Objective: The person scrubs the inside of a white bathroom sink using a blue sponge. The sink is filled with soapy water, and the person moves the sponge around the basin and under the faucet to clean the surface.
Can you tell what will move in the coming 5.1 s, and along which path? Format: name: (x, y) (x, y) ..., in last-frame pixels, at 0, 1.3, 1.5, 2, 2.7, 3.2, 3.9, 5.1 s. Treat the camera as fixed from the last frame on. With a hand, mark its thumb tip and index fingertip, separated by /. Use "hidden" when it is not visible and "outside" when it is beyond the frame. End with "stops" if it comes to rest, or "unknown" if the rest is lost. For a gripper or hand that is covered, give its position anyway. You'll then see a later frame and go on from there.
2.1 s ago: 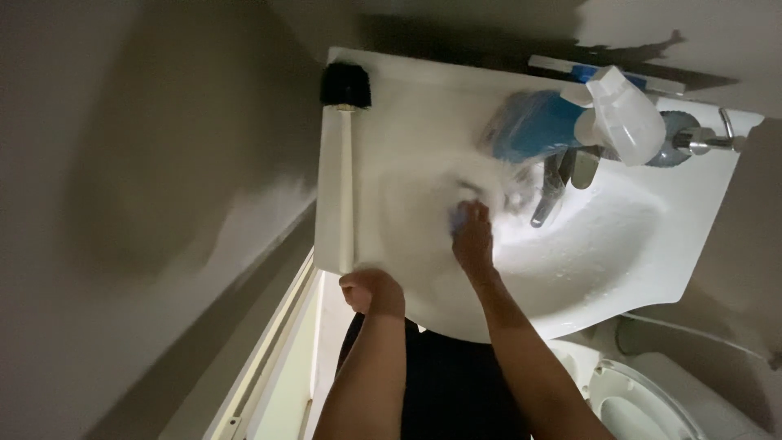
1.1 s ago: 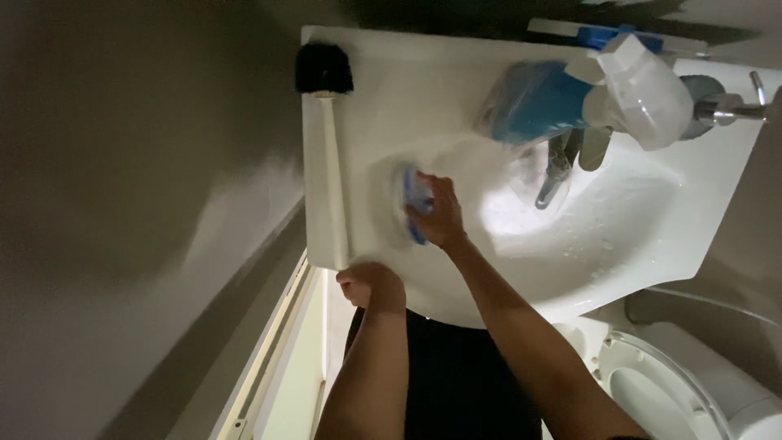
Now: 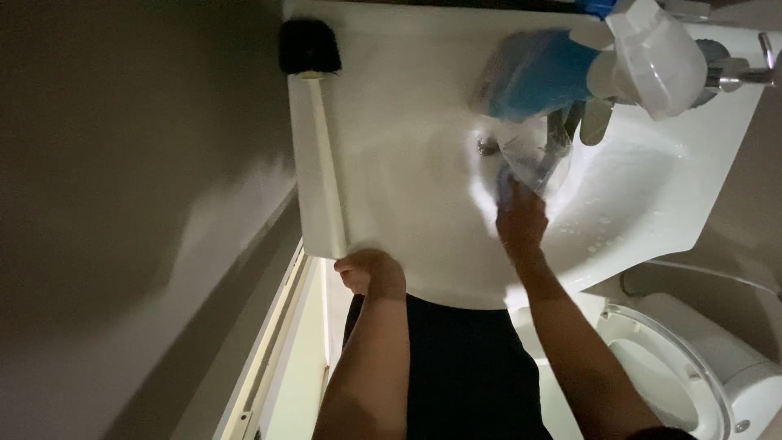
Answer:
blue and white scrub brush: (506, 186) (465, 173) (457, 201) (474, 179) (507, 263) (513, 253) (471, 221) (476, 158)
left hand: (336, 264)/(359, 257) (337, 271)/(360, 257) (354, 263)/(372, 252) (345, 260)/(361, 257) (335, 266)/(354, 256) (333, 276)/(345, 269) (349, 258)/(351, 258) (351, 270)/(372, 265)
right hand: (474, 207)/(479, 188) (448, 197)/(457, 188) (436, 206)/(445, 196) (497, 239)/(487, 184) (508, 268)/(515, 239) (545, 263)/(538, 246) (487, 240)/(477, 217) (468, 181)/(468, 168)

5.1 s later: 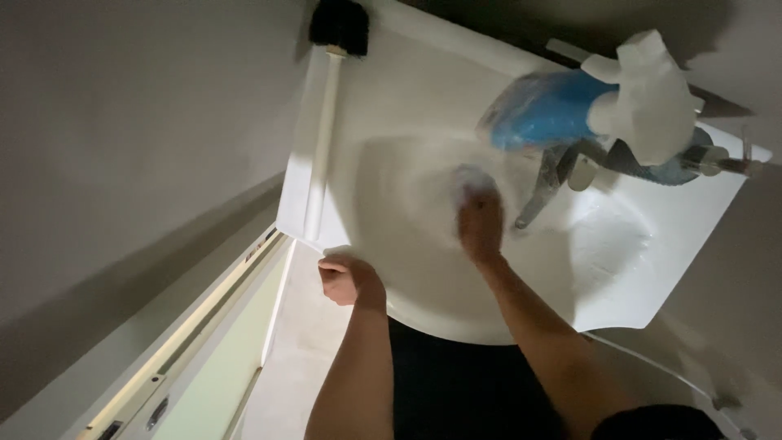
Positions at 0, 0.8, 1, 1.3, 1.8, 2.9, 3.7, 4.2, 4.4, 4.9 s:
blue and white scrub brush: (470, 187) (406, 170) (401, 169) (396, 174) (419, 156) (435, 150) (470, 174) (432, 255) (410, 256) (446, 212)
right hand: (458, 206)/(461, 194) (400, 183)/(407, 169) (398, 181)/(423, 161) (400, 167)/(390, 162) (434, 176)/(434, 152) (459, 155)/(446, 149) (458, 196)/(466, 176) (438, 277)/(430, 250) (417, 276)/(413, 248) (448, 236)/(445, 213)

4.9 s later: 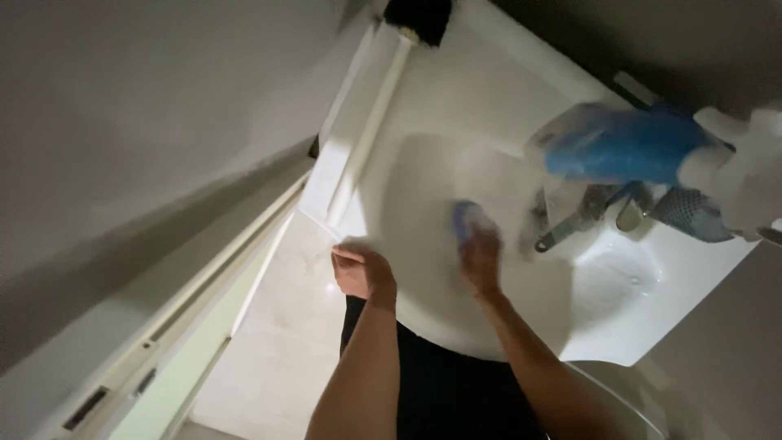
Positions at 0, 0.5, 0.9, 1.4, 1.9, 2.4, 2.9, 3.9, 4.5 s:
blue and white scrub brush: (467, 220) (435, 175) (424, 175) (473, 167) (479, 173) (461, 280) (428, 256) (502, 202) (431, 220)
right hand: (465, 244)/(467, 221) (418, 191)/(447, 168) (428, 174)/(448, 160) (490, 162)/(486, 153) (462, 187)/(494, 172) (451, 298)/(454, 279) (429, 279)/(432, 252) (495, 202)/(501, 202) (425, 237)/(432, 212)

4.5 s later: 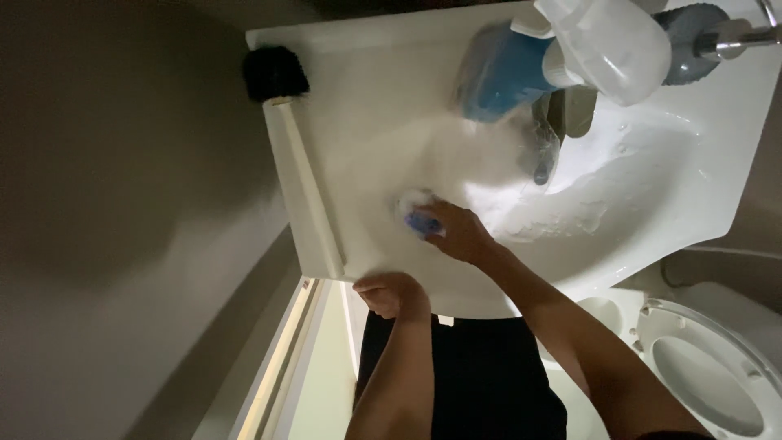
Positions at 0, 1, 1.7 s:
blue and white scrub brush: (420, 216) hidden (463, 270)
right hand: (424, 234)/(417, 209) (470, 169)/(476, 156) (483, 288)/(466, 266)

